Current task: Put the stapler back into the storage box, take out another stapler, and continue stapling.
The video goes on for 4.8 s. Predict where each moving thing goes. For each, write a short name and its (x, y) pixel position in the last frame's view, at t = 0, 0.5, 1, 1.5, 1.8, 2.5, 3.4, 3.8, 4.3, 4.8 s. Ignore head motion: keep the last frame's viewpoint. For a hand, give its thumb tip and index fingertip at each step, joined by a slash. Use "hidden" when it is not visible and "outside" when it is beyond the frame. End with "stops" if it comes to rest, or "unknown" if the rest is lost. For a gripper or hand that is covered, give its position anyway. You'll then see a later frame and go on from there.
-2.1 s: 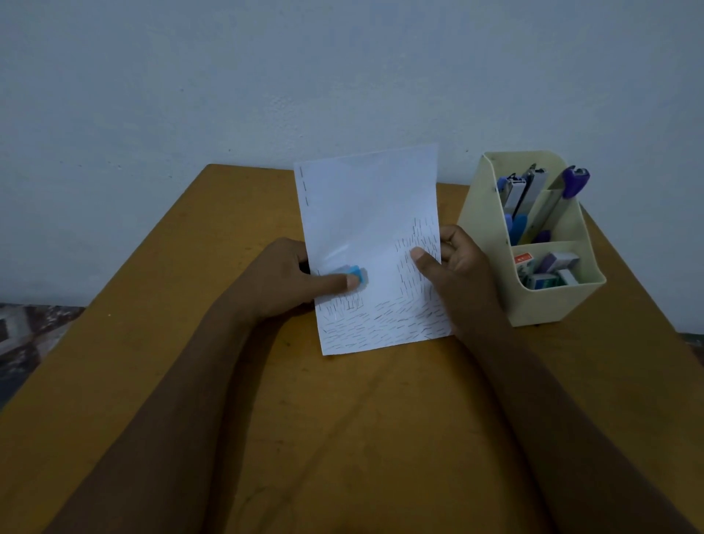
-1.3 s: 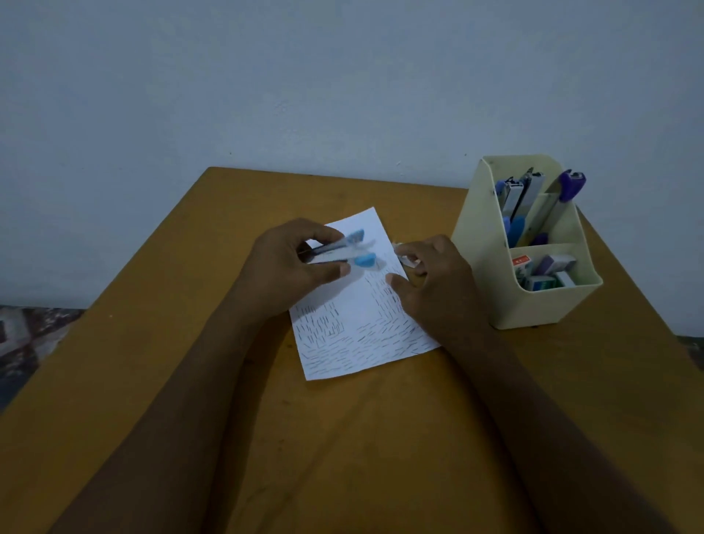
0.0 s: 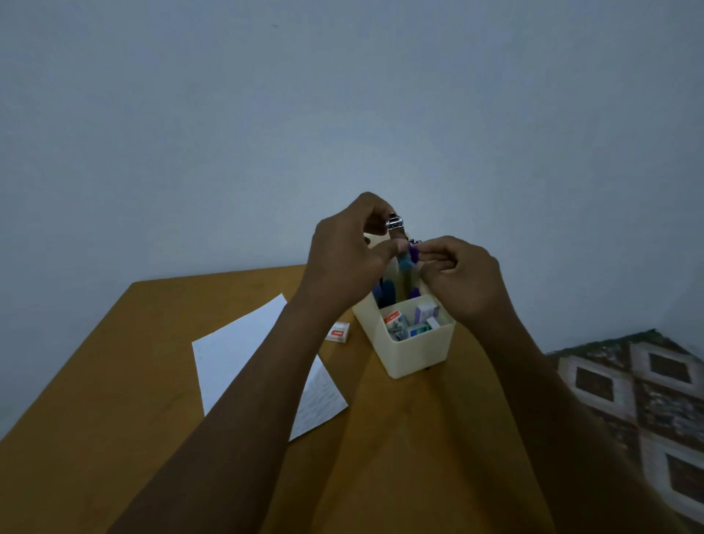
light blue stapler: (400, 244) (409, 255) (405, 262) (401, 268) stops
purple stapler: (415, 268) (415, 268) (414, 265) (406, 212) (309, 221) (262, 319) (282, 339) (277, 334) stops
left hand: (406, 242)/(395, 219) (414, 252)/(405, 220) (419, 250)/(411, 237) (401, 196)/(396, 182) (286, 200)/(288, 203) (250, 322)/(255, 329) (273, 342)/(277, 353) (266, 337)/(272, 344) stops
right hand: (426, 259)/(418, 245) (422, 263)/(425, 240) (435, 269)/(432, 244) (407, 239)/(411, 215) (313, 255)/(319, 222) (276, 303)/(268, 306) (290, 323)/(290, 329) (286, 318)/(283, 317) stops

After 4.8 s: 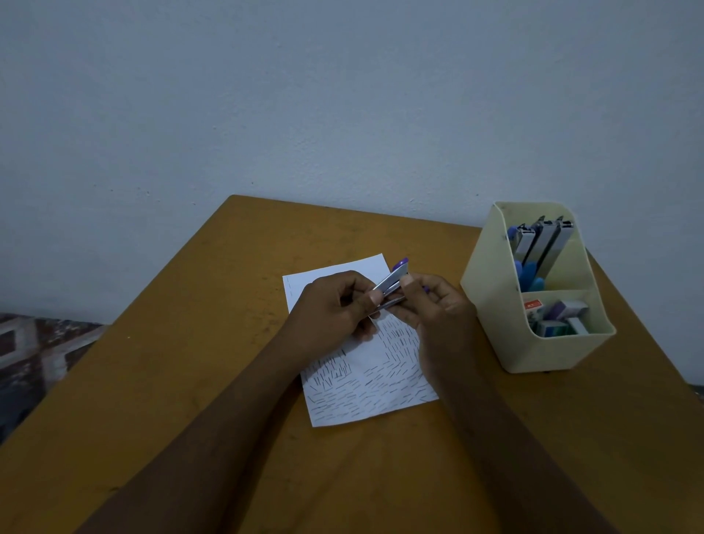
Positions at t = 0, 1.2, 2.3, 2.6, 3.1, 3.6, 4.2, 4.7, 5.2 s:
purple stapler: (385, 290) (391, 300) (387, 295) (389, 297) (369, 301) (374, 291) (387, 305) (392, 302) (393, 302)
left hand: (377, 289)/(379, 298) (383, 303)/(384, 308) (378, 298)/(378, 304) (380, 298)/(379, 305) (360, 272)/(358, 279) (361, 281)/(365, 283) (356, 318)/(363, 302) (387, 306)/(402, 270) (387, 306)/(402, 277)
right hand: (406, 278)/(399, 275) (412, 282)/(404, 289) (408, 281)/(395, 282) (408, 281)/(399, 290) (401, 284)/(403, 278) (425, 271)/(422, 262) (439, 268)/(430, 255) (416, 271)/(402, 259) (417, 275)/(402, 262)

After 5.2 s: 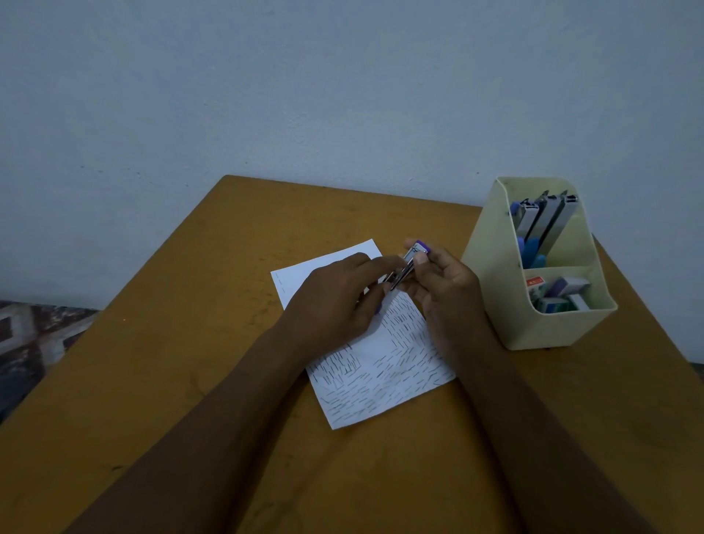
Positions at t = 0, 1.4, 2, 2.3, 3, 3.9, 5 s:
purple stapler: (394, 280) (394, 281) (374, 303) (371, 307) (353, 318) stops
left hand: (387, 285)/(402, 256) (387, 293)/(381, 293) (366, 267)/(365, 266) (378, 262)/(380, 256) (654, 361)/(654, 350) outside (370, 260)/(383, 263)
right hand: (417, 253)/(402, 241) (416, 255)/(401, 243) (405, 275)/(406, 277) (414, 278)/(410, 281) outside outside (432, 290)/(416, 284)

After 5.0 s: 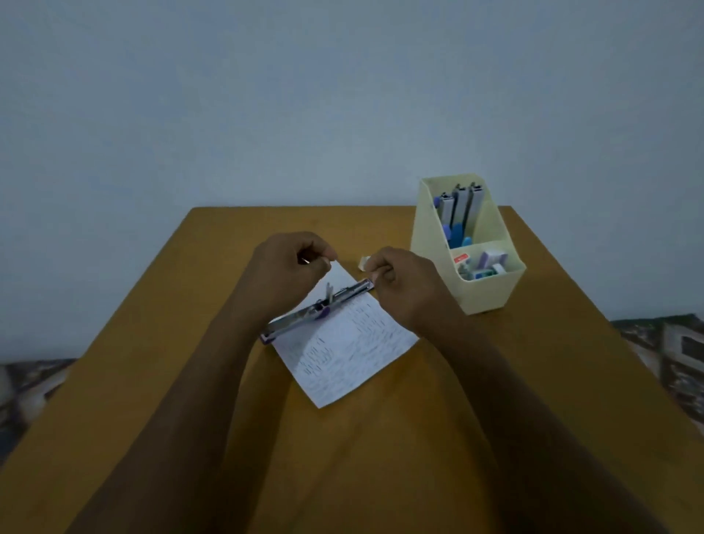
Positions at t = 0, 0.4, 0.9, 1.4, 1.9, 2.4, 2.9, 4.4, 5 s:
small white and red staple box: (366, 264) (377, 268) (370, 269) (366, 273) (367, 277) (364, 278) (366, 271) (348, 264) (348, 264)
left hand: (323, 257)/(334, 258) (323, 256)/(333, 257) (344, 265)/(348, 260) (339, 271)/(341, 260) (336, 276)/(343, 273) (331, 283)/(332, 283) (325, 257)/(326, 249) (311, 284)/(326, 278) (317, 298)/(333, 283)
right hand: (379, 275)/(366, 272) (377, 273)/(377, 260) (366, 278)/(356, 257) (363, 280)/(353, 258) (361, 278)/(350, 262) (361, 280)/(350, 262) (360, 273)/(361, 256) (348, 301)/(341, 287) (349, 303)/(343, 289)

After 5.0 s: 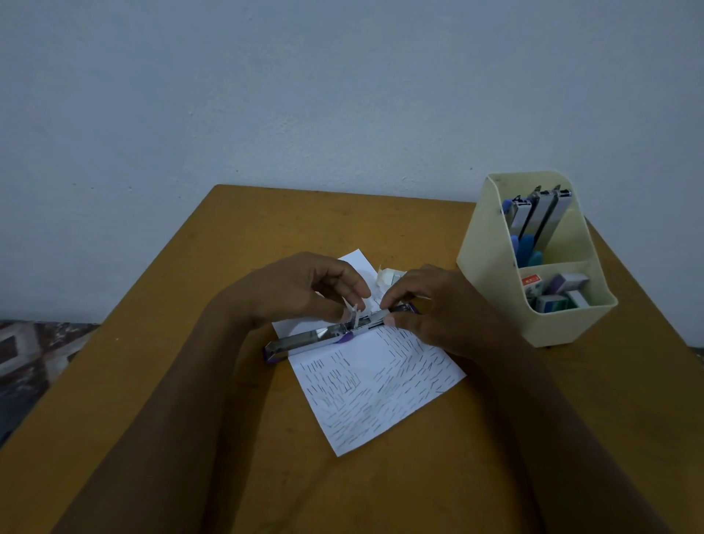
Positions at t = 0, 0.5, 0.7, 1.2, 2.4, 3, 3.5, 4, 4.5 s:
purple stapler: (342, 330) (347, 321) (348, 321) (349, 322) (352, 319) (349, 317) (363, 290) (377, 285) (361, 278)
left hand: (347, 314)/(367, 296) (363, 313)/(366, 306) (365, 312)/(371, 304) (360, 313)/(370, 304) (368, 314)/(363, 308) (359, 298)/(376, 294) (347, 301)/(336, 292) (384, 286)/(380, 265) (381, 270)/(373, 269)
right hand: (383, 319)/(378, 302) (381, 319)/(381, 304) (379, 319)/(379, 302) (380, 322)/(370, 304) (398, 307)/(391, 303) (395, 295)/(387, 289) (409, 271)/(411, 273) (403, 262)/(401, 263) (388, 255)/(393, 241)

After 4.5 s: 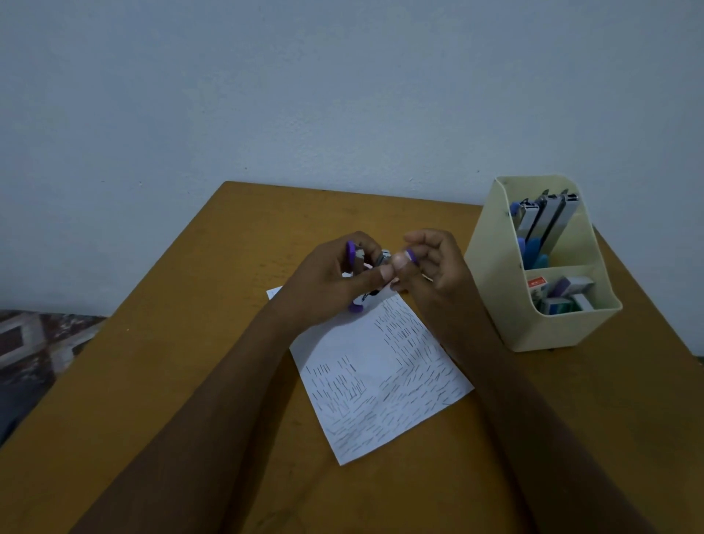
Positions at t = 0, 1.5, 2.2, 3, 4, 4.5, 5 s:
white paper sheet with staples: (363, 352) (385, 328) (406, 265) (397, 271) (391, 269) stops
purple stapler: (370, 275) (327, 265) (297, 277) (331, 289) (352, 296) stops
left hand: (389, 268)/(380, 267) (337, 243)/(357, 266) (314, 270)/(318, 278) (342, 300)/(336, 264) (358, 301)/(348, 304) (362, 302)/(353, 298) (355, 298)/(359, 290)
right hand: (396, 253)/(401, 240) (398, 282)/(415, 280) (443, 245)/(446, 240) (434, 246)/(435, 236) (427, 253)/(424, 240) stops

